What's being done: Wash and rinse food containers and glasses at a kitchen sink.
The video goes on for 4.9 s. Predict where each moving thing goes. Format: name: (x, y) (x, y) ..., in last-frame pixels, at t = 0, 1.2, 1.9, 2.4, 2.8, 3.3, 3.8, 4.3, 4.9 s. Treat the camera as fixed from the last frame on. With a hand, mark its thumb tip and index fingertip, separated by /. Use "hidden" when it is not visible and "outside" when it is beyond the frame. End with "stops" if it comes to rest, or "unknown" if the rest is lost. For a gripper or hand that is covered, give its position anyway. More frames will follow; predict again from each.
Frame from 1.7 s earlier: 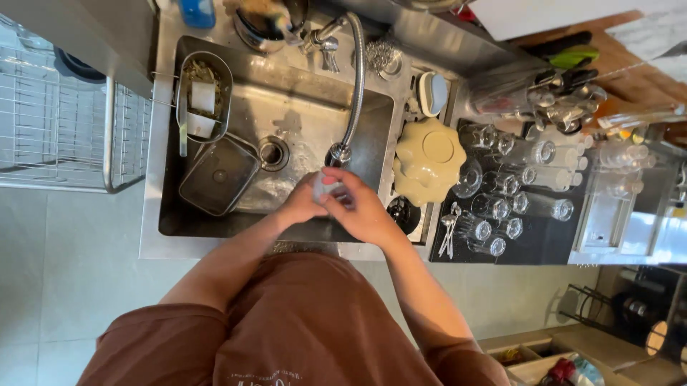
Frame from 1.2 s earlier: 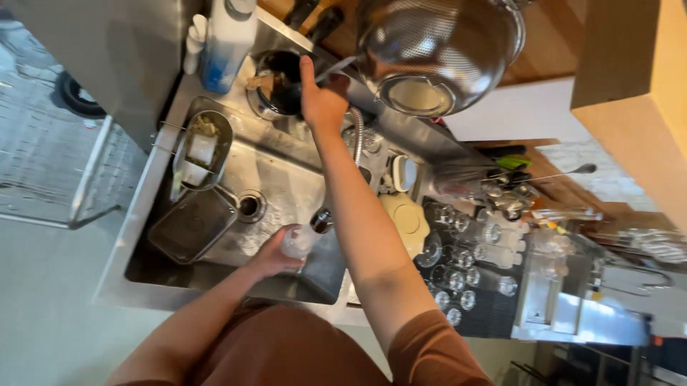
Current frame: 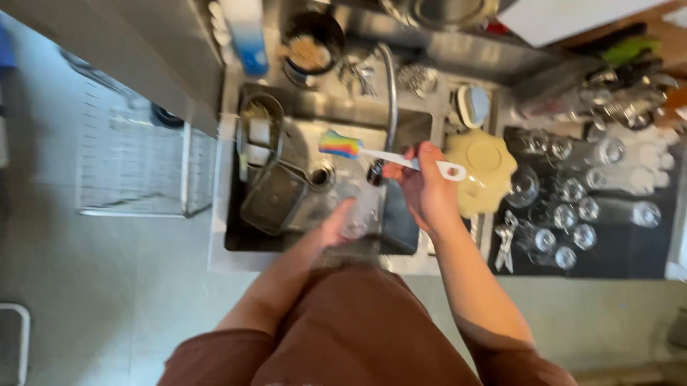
clear drinking glass: (360, 212) (384, 226) (396, 233) (392, 239) (398, 227) (390, 214) (389, 220) (394, 239) (388, 222)
white-handled rainbow bottle brush: (386, 158) (451, 219) (445, 231) (430, 223) (433, 218) (437, 220) (453, 227) (432, 230) (441, 229)
left hand: (355, 199)/(367, 209) (375, 236)/(386, 206) (388, 259)/(391, 212) (389, 263)/(395, 235) (398, 255)/(397, 206) (375, 220)/(383, 195) (377, 237)/(383, 202) (391, 270)/(398, 232) (377, 234)/(381, 204)
right hand: (429, 144)/(415, 149) (480, 213)/(459, 220) (476, 205)/(460, 216) (433, 198)/(427, 217) (438, 199)/(428, 215) (473, 200)/(457, 209) (481, 212)/(462, 224) (430, 210)/(425, 226) (471, 205)/(457, 217)

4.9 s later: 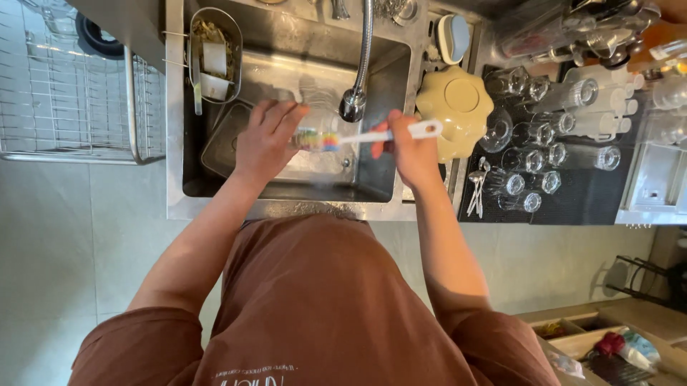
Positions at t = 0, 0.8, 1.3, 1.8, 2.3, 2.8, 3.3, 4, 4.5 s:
clear drinking glass: (313, 129) (287, 132) (330, 136) (330, 138) (329, 155) (325, 144) (322, 153) (311, 146) (325, 158)
white-handled rainbow bottle brush: (368, 136) (366, 38) hidden hidden hidden hidden hidden hidden hidden
left hand: (304, 144)/(304, 105) (301, 152)/(275, 115) (336, 156)/(318, 119) (344, 163)/(331, 128) (322, 136)/(341, 145) (326, 170)/(323, 130) (316, 177)/(321, 143) (314, 167)/(316, 128) (313, 172)/(322, 139)
right hand: (399, 109)/(385, 123) (392, 28)/(371, 36) (395, 125)/(393, 115) (405, 200)/(401, 195) (353, 144)/(346, 138) (326, 139)/(325, 140) (332, 142)/(333, 136) (318, 144)/(321, 144) (328, 148)/(328, 141)

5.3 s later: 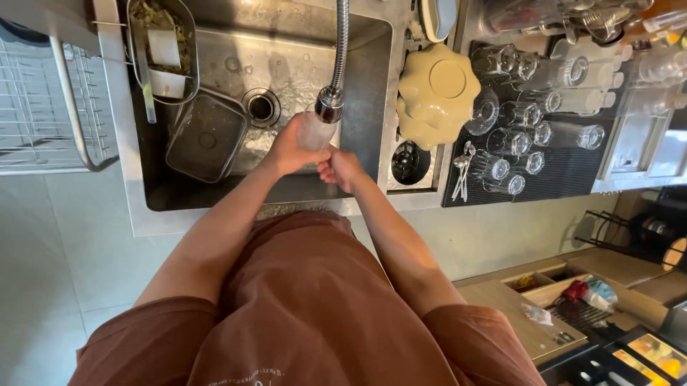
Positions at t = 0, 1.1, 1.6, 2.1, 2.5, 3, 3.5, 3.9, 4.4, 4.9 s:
clear drinking glass: (316, 132) (307, 131) (308, 135) (377, 147) (444, 162) (442, 151) (462, 156) (634, 207) (573, 154) (573, 154)
left hand: (325, 153)/(315, 119) (308, 154)/(295, 113) (319, 160)/(315, 131) (289, 107)/(301, 108) (278, 123)/(277, 117) (295, 134)/(296, 123) (309, 134)/(309, 126) (311, 113)/(311, 110) (292, 88)/(293, 90) (294, 99)/(295, 88)
right hand: (329, 139)/(321, 149) (332, 133)/(323, 141) (328, 132)/(302, 146) (351, 162)/(391, 132) (419, 170)/(454, 157) (412, 155)/(447, 139) (438, 171)/(467, 148) (587, 208)/(623, 215) (549, 161)/(594, 170) (296, 94)/(296, 94)

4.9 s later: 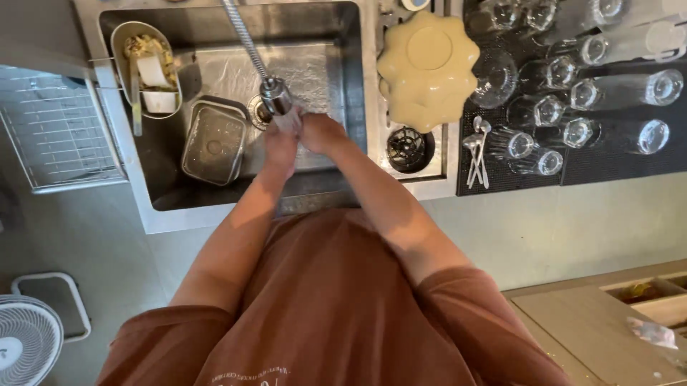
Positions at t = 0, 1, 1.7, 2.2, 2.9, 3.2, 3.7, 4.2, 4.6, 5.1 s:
translucent container lid: (215, 144) (238, 144) (264, 134) (305, 138) (192, 140) (179, 128) (211, 141) (185, 163) (211, 161) (176, 197)
tan scrubbing sponge: hidden hidden hidden outside outside outside (218, 162) (251, 141) (232, 147) (242, 105)
left hand: (296, 122)/(297, 112) (241, 164)/(206, 143) (266, 146)/(264, 145) (321, 147)/(325, 134) (218, 140)/(217, 124) (191, 120)/(198, 97) (212, 141)/(220, 117) (215, 150)/(203, 123) (231, 143)/(236, 130) (204, 165)/(207, 149)
right hand: (296, 118)/(300, 117) (478, 153)/(484, 154) (453, 149)/(479, 135) (214, 86)/(209, 57) outside outside (232, 162)/(215, 145) (266, 141)/(257, 123) (254, 154)/(236, 135) (261, 111)/(248, 88)

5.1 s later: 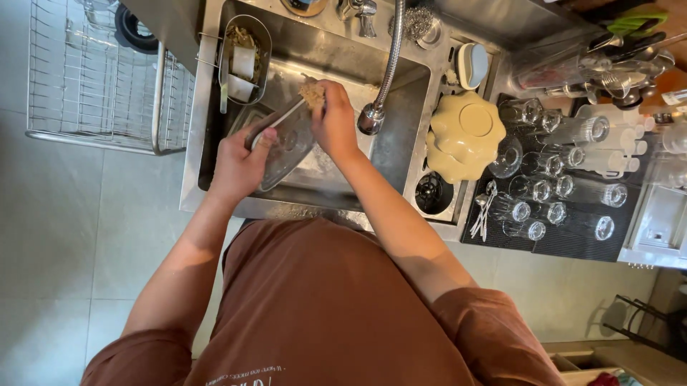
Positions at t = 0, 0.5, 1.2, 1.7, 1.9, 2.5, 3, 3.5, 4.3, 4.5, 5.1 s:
translucent container lid: (281, 142) (289, 106) (344, 164) (326, 154) (333, 147) (328, 167) (291, 149) (313, 145) (341, 162) (362, 171) (374, 178)
tan scrubbing sponge: (312, 94) (300, 141) (321, 53) hidden hidden hidden hidden hidden hidden hidden hidden
left hand: (275, 131)/(274, 120) (283, 130)/(277, 111) (347, 153)/(349, 144) (311, 142)/(309, 135) (318, 138)/(319, 130) (320, 161)/(326, 150) (273, 136)/(276, 127) (287, 149)/(283, 140) (361, 151)/(357, 135) (346, 150)/(338, 131) (343, 155)/(344, 158)
right hand: (320, 107)/(320, 84) (300, 138)/(297, 137) (312, 59)/(311, 48) (354, 155)/(347, 144) (346, 160)/(345, 146) (345, 165)/(344, 158) (333, 143)/(332, 139) (337, 152)/(338, 146) (374, 167)/(369, 158) (397, 182)/(391, 172) (418, 188)/(407, 180)

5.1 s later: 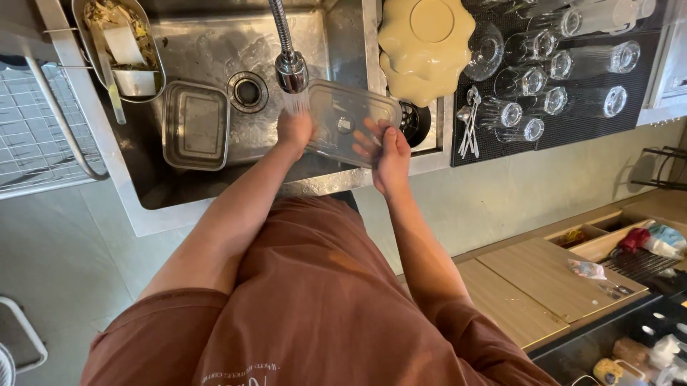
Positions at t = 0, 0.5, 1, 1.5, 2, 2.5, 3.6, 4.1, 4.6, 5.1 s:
translucent container lid: (349, 123) (306, 123) (242, 110) outside (67, 109) stops
rectangular steel food container: (196, 125) (196, 125) (196, 125) (196, 125) (196, 125) (196, 125) (286, 108) (296, 92) (245, 107) (240, 117)
flexible chrome faucet sprayer: (291, 72) (291, 72) (291, 72) (291, 72) (291, 72) (291, 72) (291, 72) (291, 72) (291, 72) (252, 56)
left hand: (306, 109)/(310, 112) (265, 108)/(262, 103) (193, 161)/(186, 143) outside (71, 164)/(32, 144) (31, 167)/(8, 168) (260, 133)/(258, 139) (303, 125)/(286, 120) (265, 159)/(215, 120) (204, 145)/(212, 145)
right hand: (392, 129)/(379, 123) (342, 160)/(323, 148) (304, 168)/(302, 166) (292, 168)/(294, 165) (286, 169)/(290, 167) (288, 172)/(291, 166) (310, 128)/(315, 133) (324, 129)/(322, 144) (294, 103)/(302, 79) (241, 61)/(254, 45)

